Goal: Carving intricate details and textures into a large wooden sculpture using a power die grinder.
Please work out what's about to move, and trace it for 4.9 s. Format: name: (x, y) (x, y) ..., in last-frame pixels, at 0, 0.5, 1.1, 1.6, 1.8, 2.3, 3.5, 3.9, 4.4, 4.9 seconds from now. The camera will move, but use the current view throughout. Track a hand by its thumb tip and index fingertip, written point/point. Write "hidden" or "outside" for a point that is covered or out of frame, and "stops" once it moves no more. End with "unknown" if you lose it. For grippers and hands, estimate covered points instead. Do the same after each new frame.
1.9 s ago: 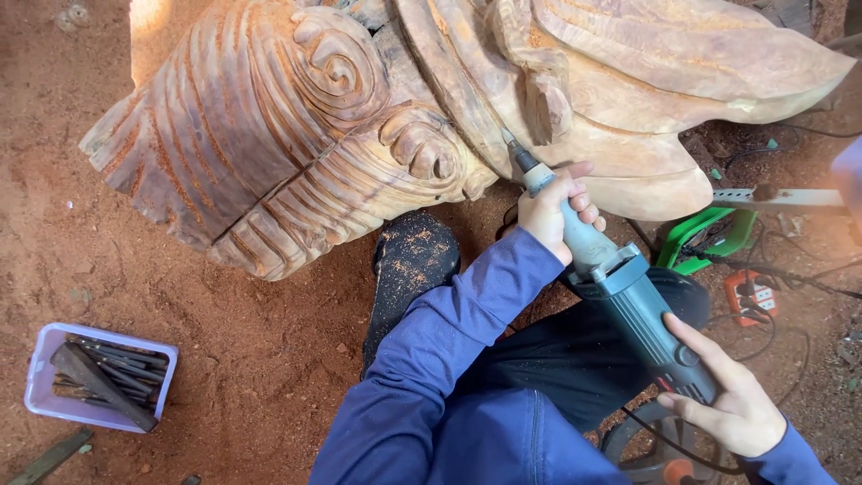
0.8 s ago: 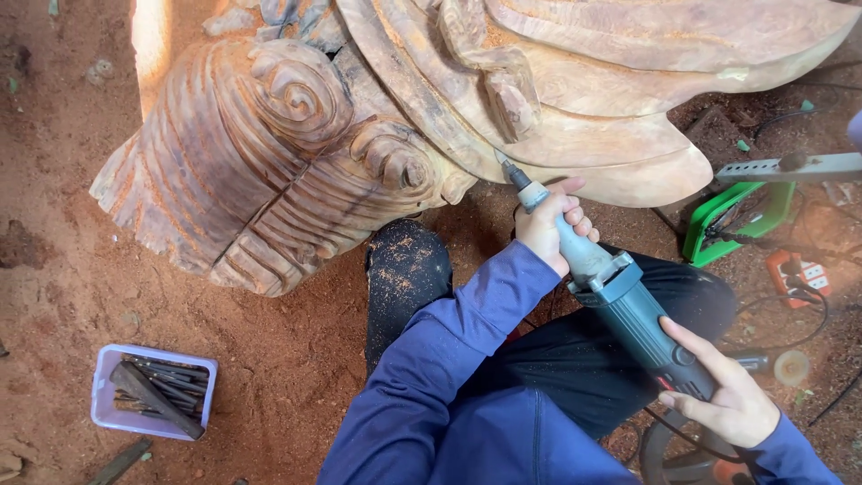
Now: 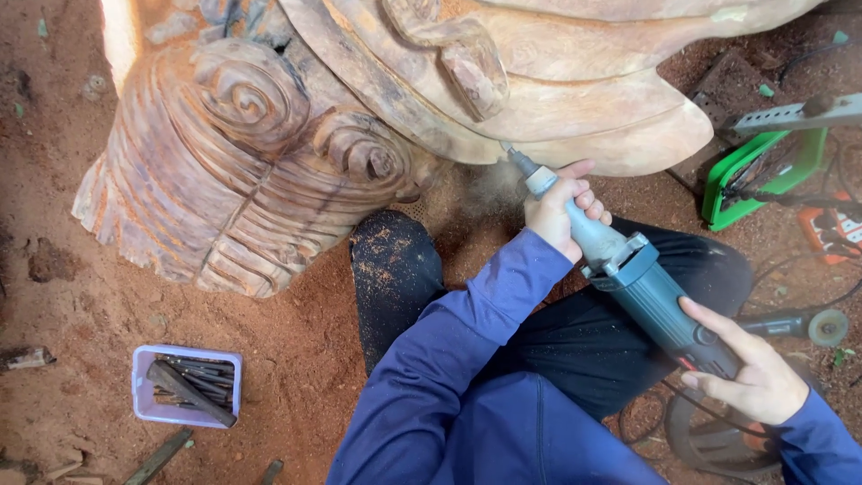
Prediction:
teal and grey die grinder: (626, 267) (663, 297) (579, 238) (582, 239) (602, 241) (631, 245) (667, 251) (686, 254) (713, 261) (745, 275)
left hand: (585, 184)/(594, 164) (637, 203)/(643, 198) (519, 141)/(542, 122) (526, 144)/(515, 152) (542, 148)/(539, 149) (561, 163)/(579, 137) (603, 167)/(604, 163) (622, 168)/(610, 174) (645, 168)/(644, 161) (679, 174)/(688, 166)
right hand: (687, 379)/(684, 303) (713, 417)/(722, 337) (649, 370)/(643, 280) (669, 372)/(655, 276) (690, 372)/(678, 275) (719, 371)/(702, 276) (762, 387)/(743, 291) (783, 393)/(765, 291) (810, 405)/(791, 299) (849, 429)/(830, 318)

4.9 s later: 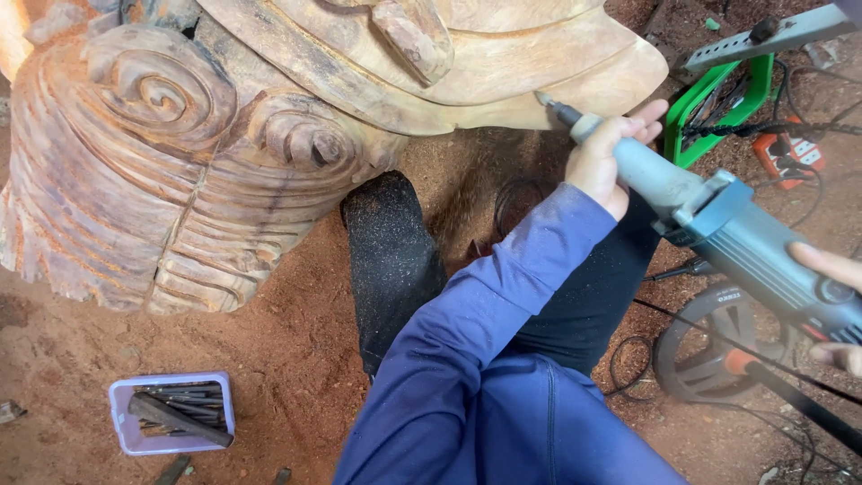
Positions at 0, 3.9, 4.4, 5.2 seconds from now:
teal and grey die grinder: (713, 216) (776, 198) (798, 197) (654, 219)
left hand: (640, 122)/(648, 113) (677, 98)/(668, 106) (695, 98)/(709, 78) (580, 130)/(589, 110)

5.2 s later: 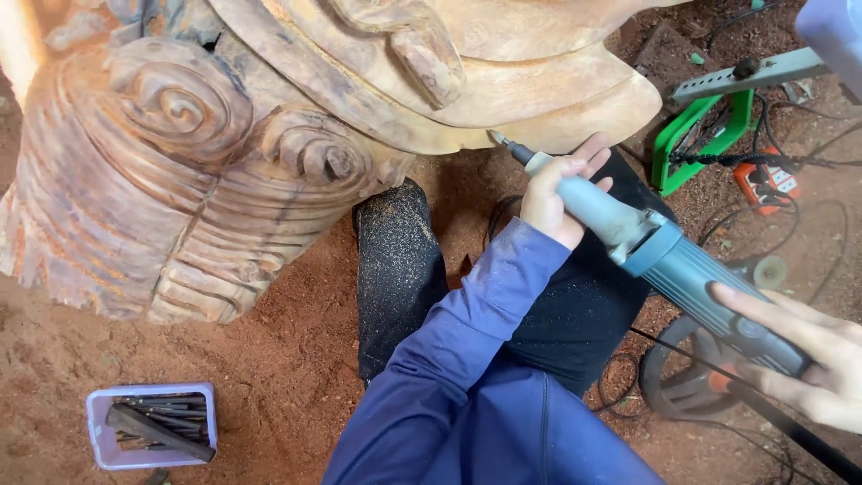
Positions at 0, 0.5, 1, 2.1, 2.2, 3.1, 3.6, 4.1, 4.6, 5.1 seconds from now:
teal and grey die grinder: (651, 248) (671, 246) (716, 252) (543, 296) (562, 300) (548, 241) (557, 248) (576, 251) (595, 258) (611, 305)
left hand: (582, 161)/(590, 143) (607, 155)/(611, 141) (662, 149)/(656, 149) (525, 209)/(525, 178) (551, 218)/(534, 179) (497, 154)/(491, 164) (513, 161)/(504, 169) (537, 168)/(519, 166) (564, 172)/(539, 160) (614, 207)/(606, 176)
right hand: (738, 372)/(720, 286) (753, 388)/(744, 289) (786, 406)/(788, 311) (572, 391)/(590, 310) (595, 396)/(615, 323) (606, 336)/(597, 261) (611, 342)/(602, 271) (626, 348)/(620, 277) (642, 364)/(640, 287) (628, 422)/(664, 339)

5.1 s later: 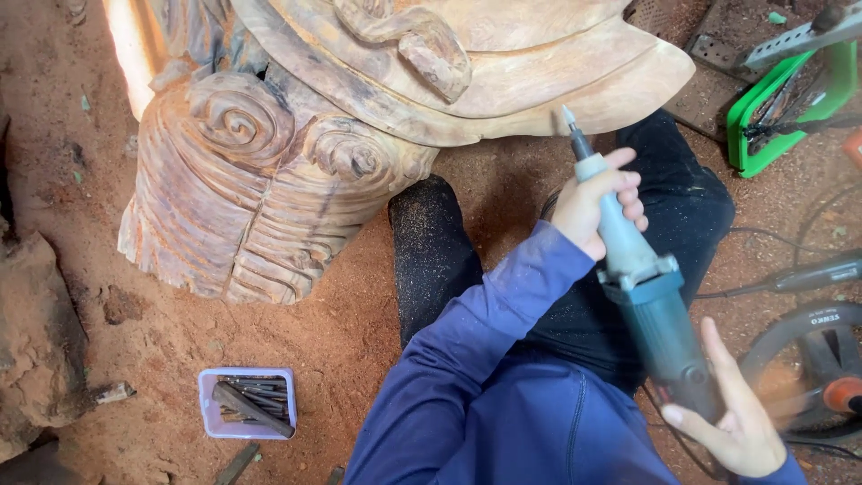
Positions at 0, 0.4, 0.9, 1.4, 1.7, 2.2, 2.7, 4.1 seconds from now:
teal and grey die grinder: (644, 286) (577, 267) (561, 220) (565, 226) (574, 233) (586, 239) (602, 245) (556, 223)
left hand: (634, 180)/(634, 151) (534, 176)/(540, 131) (493, 133)/(523, 111) (503, 141)/(525, 113) (516, 147)/(535, 117) (536, 152)/(554, 126) (562, 157)/(583, 138) (497, 135)/(488, 148)
right hand: (671, 412)/(712, 323) (627, 365)/(635, 282) (636, 329)/(621, 229) (634, 333)/(622, 236) (638, 337)/(631, 244) (646, 343)/(642, 251) (655, 356)/(658, 262) (635, 329)/(616, 228)

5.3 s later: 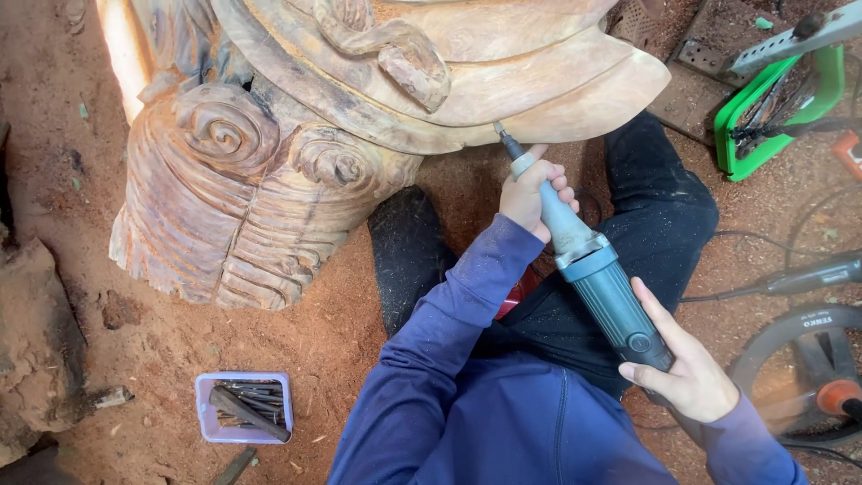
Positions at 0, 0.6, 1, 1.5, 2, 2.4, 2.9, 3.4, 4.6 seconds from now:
teal and grey die grinder: (586, 260) (634, 293) (624, 223) (607, 159) (622, 158) (653, 160) (653, 140) (634, 129) (727, 131)
left hand: (560, 171)/(543, 140) (654, 182)/(661, 176) (581, 121)/(591, 104) (541, 81)/(526, 93) (549, 81)/(524, 82) (581, 82)/(575, 89) (564, 66)/(566, 73) (542, 69)/(540, 80) (626, 62)/(644, 55)
right hand: (625, 369)/(637, 279) (629, 404)/(679, 328) (689, 349)/(689, 262) (736, 284)/(692, 176) (750, 286)/(708, 171) (789, 294)/(749, 170) (848, 270)/(745, 167) (801, 242)/(718, 147) outside/(825, 142)

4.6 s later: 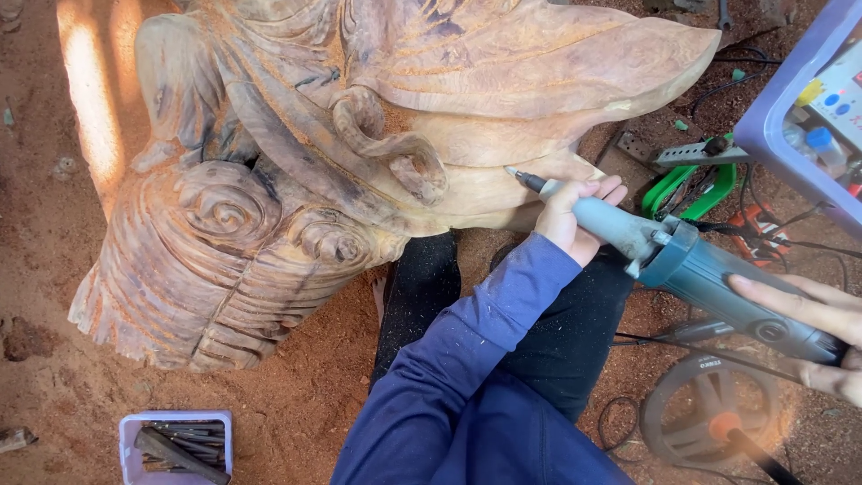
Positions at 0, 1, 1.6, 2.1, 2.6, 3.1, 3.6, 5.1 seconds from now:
teal and grey die grinder: (667, 253) (697, 253) (696, 293) (553, 319) (545, 384) (480, 340) (477, 329) (509, 361)
left hand: (596, 186)/(606, 174) (627, 182)/(629, 173) (661, 197)/(651, 197) (534, 230)/(537, 210) (582, 311)/(593, 293) (473, 274)/(466, 231) (472, 260)/(468, 233) (517, 295)/(528, 273)
right hand: (804, 371)/(733, 279) (808, 372)/(768, 278) (750, 427)/(762, 336) (585, 433)/(601, 355) (523, 476)/(562, 382) (487, 404)/(505, 334) (484, 394)/(493, 328) (508, 434)/(519, 358)

